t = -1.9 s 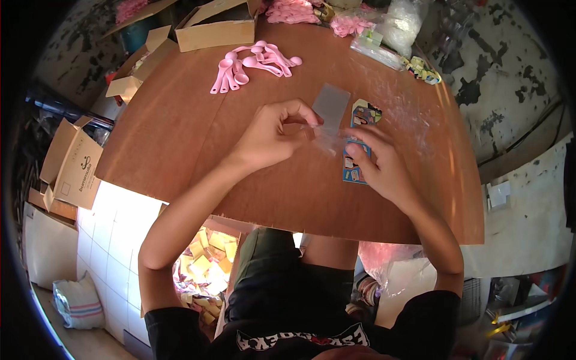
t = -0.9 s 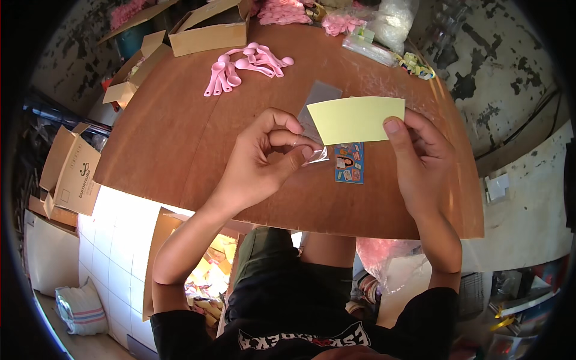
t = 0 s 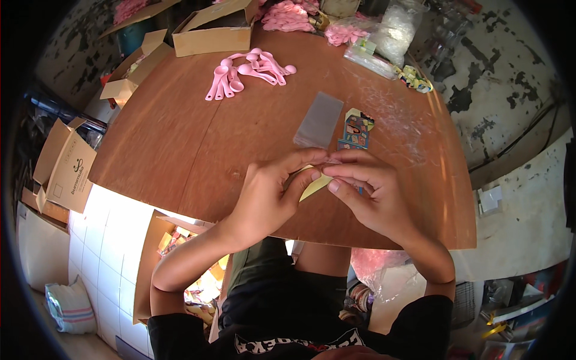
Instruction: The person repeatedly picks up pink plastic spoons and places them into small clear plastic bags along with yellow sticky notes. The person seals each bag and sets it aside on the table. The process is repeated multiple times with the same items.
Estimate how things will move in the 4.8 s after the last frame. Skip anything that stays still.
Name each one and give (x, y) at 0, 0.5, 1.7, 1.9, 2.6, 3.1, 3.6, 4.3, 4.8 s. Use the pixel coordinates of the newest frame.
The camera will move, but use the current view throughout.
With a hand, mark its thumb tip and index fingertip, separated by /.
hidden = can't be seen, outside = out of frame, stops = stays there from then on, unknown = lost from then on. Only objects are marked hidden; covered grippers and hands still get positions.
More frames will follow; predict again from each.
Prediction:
clear plastic bag: (318, 177) (323, 182) (264, 180) (277, 182) (300, 200) (307, 212) (317, 220) (327, 222) (329, 225)
blue printed card with yellow back: (314, 184) hidden (258, 198) (270, 199) (290, 225) (298, 240) (302, 240) (308, 255) (311, 253)
pink plastic spoon: (256, 73) (256, 73) (272, 80) (293, 109) (314, 180) (312, 211) (322, 229) (329, 231) (333, 233)
left hand: (313, 173)/(320, 155) (325, 179)/(333, 164) (271, 200)/(262, 171) (283, 204)/(272, 171) (310, 213)/(301, 173) (315, 227)/(308, 174) (311, 240)/(315, 185) (319, 247)/(325, 187) (320, 248)/(329, 192)
right hand: (334, 184)/(328, 170) (324, 192)/(318, 175) (310, 66)/(304, 67) (352, 86)/(337, 87) (335, 159)/(330, 158) (329, 183)/(331, 171) (336, 186)/(337, 182) (361, 188)/(364, 182) (359, 193)/(363, 191)

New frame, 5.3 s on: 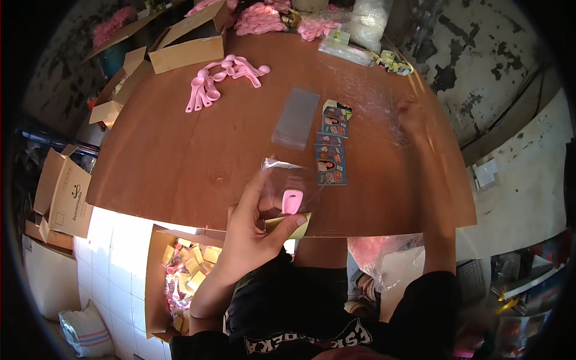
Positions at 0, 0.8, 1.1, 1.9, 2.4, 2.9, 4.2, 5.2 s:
clear plastic bag: (286, 196) (307, 154) (308, 147) (293, 179) (292, 186) (291, 193) (294, 196) hidden
blue printed card with yellow back: (288, 226) (305, 172) (305, 159) (292, 195) (292, 200) (291, 203) (293, 208) hidden
pink plastic spoon: (291, 204) (306, 155) (305, 145) (287, 166) (286, 174) (287, 174) (290, 177) hidden
left hand: (298, 216)/(267, 157) (300, 194)/(260, 134) (291, 193)/(265, 143) (294, 179)/(284, 145) (275, 164)/(281, 153) (275, 165)/(281, 155) (280, 180)/(283, 169) (217, 292)/(208, 268)
right hand: (399, 105)/(398, 104) (321, 144)/(317, 134) (330, 122)/(325, 116) (313, 158)/(308, 151) (314, 165)/(310, 156) (320, 169)/(314, 164) (309, 190)/(313, 173) (289, 159)/(289, 137)

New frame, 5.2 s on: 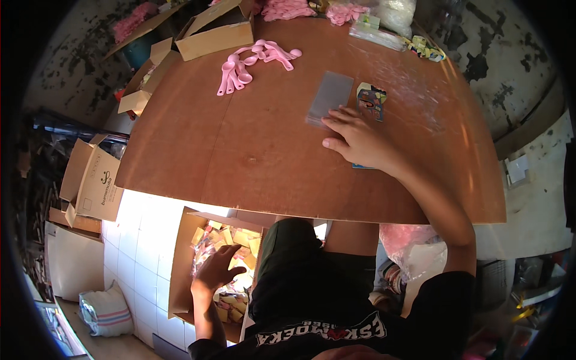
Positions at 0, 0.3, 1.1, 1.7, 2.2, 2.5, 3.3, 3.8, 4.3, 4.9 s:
clear plastic bag: (330, 97) (330, 102) (327, 112) (329, 106) (332, 118) (278, 109) (324, 162) (322, 167) (326, 158) (325, 149)
blue printed card with yellow back: hidden hidden (365, 152) (365, 152) (365, 152) (368, 162) (396, 146) (358, 149) (332, 161) (326, 154)
left hand: (245, 272)/(239, 248) (295, 276)/(303, 246) (318, 121)/(316, 106) (326, 118)/(327, 93) (327, 119)/(331, 108) (273, 99)/(276, 89) (324, 155)/(326, 153) (333, 167)/(335, 165) (338, 152)/(340, 143) (333, 140)/(334, 124)
right hand: (326, 141)/(327, 120) (330, 139)/(335, 115) (340, 116)/(338, 105) (344, 106)/(345, 103) (353, 108)/(351, 99) (363, 216)/(373, 179) (424, 152)/(427, 143) (387, 136)/(387, 127) (360, 146)/(353, 139) (345, 153)/(333, 138)

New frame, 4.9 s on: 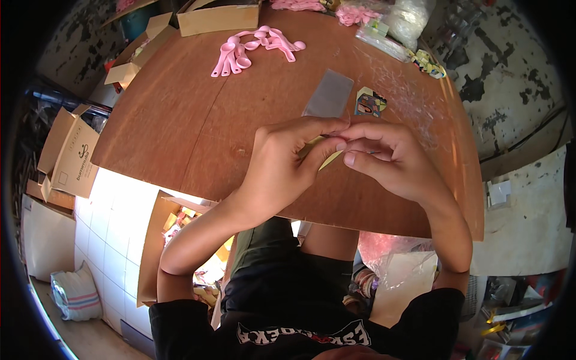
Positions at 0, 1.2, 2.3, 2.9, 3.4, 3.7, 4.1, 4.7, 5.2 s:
clear plastic bag: (329, 150) (257, 159) (313, 168) (327, 171) (329, 171) (331, 171) (326, 162) (332, 165) (338, 191)
blue printed card with yellow back: (326, 155) (258, 181) (308, 187) (320, 187) (319, 183) (319, 181) (327, 175) (320, 190) (311, 195)
pink plastic spoon: (242, 57) (244, 58) (346, 103) (373, 101) (383, 96) (369, 106) (351, 125) (340, 160) (336, 196)
left hand: (338, 142)/(341, 126) (263, 172)/(252, 143) (320, 188)/(311, 149) (339, 190)/(333, 150) unknown
right hand: (348, 158)/(337, 140) (246, 57)/(250, 58) (346, 109)/(344, 96) (368, 103)/(356, 90) (374, 99)/(384, 61) (365, 105)/(384, 57) (361, 120)/(371, 85) (348, 140)/(353, 127) (365, 163)/(364, 155)

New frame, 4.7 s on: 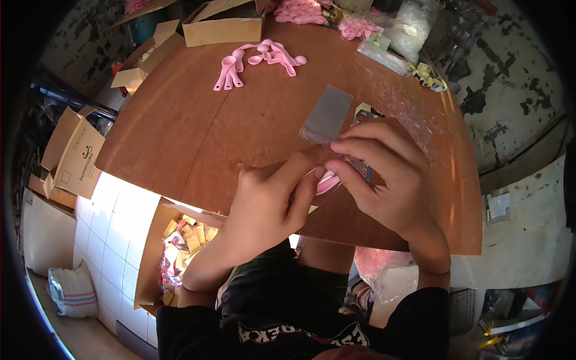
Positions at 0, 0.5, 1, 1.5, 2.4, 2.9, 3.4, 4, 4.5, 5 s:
clear plastic bag: (322, 184) (329, 209) (307, 190) (337, 166) (318, 172) (318, 169) (313, 191) (307, 193) (267, 252) hidden
blue printed card with yellow back: (311, 208) (302, 213) (291, 218) (329, 184) (313, 194) (314, 195) (310, 197) (305, 201) (263, 257) hidden
pink plastic spoon: (327, 182) (327, 215) (294, 196) (336, 166) (318, 169) (320, 170) (315, 171) (311, 174) (268, 243) hidden
left hand: (312, 175)/(323, 154) (313, 211)/(329, 187) (286, 180)/(287, 159) (318, 177)/(307, 133) (314, 178)/(315, 154) (302, 162)/(307, 154) (293, 164)/(302, 153) (289, 174)/(297, 165) (254, 260)/(260, 227) (242, 291)/(250, 264)
right hand: (338, 160)/(343, 148) (356, 182)/(355, 175) (435, 124)/(434, 116) (346, 146)/(350, 132) (337, 165)/(332, 157) (339, 166)/(337, 154) (342, 171)/(335, 167) (334, 186)/(331, 174) (322, 204)/(320, 181) (327, 133)/(329, 133)

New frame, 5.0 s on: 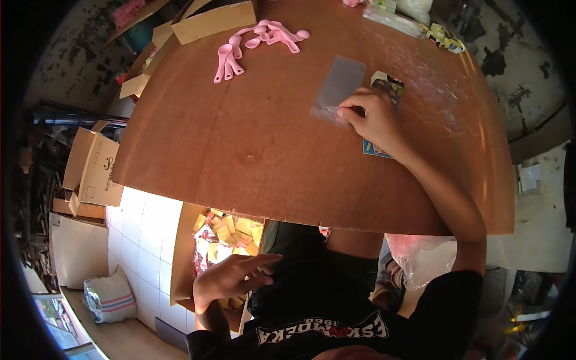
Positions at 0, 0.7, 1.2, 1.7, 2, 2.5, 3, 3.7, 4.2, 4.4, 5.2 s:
clear plastic bag: (338, 90) (349, 87) (294, 128) (284, 108) (322, 156) (318, 159) (333, 157) (265, 162) (254, 149) (250, 148) (315, 179)
blue printed card with yellow back: (377, 141) (377, 141) (381, 142) (397, 229) (379, 118) (342, 153) (311, 173) (275, 198) (270, 190) (264, 184) (314, 196)
blue printed card with yellow back: hidden hidden (382, 132) (370, 197) stops
pink plastic spoon: hidden (283, 32) (283, 32) (283, 32) (283, 32) (283, 32) (283, 32) (283, 32) (267, 26) (258, 21) (341, 115)
left hand: (267, 285)/(274, 257) (313, 117)/(322, 91) (283, 136)/(282, 126) (290, 122)/(282, 90) (330, 159)/(331, 125) (335, 164)/(335, 122) (344, 155)/(349, 123) (292, 187)/(279, 148) (287, 181)/(275, 143) (282, 171)/(268, 135) (334, 182)/(318, 140)
right hand: (342, 110)/(345, 109) (355, 101)/(357, 102) (375, 197)/(388, 163) (416, 228)/(419, 222) (426, 126)/(430, 108) (382, 146)/(381, 132) (350, 167)/(340, 149) (298, 47)/(297, 44) (263, 38)/(263, 32) (276, 21)/(278, 19) (365, 67)/(364, 53)

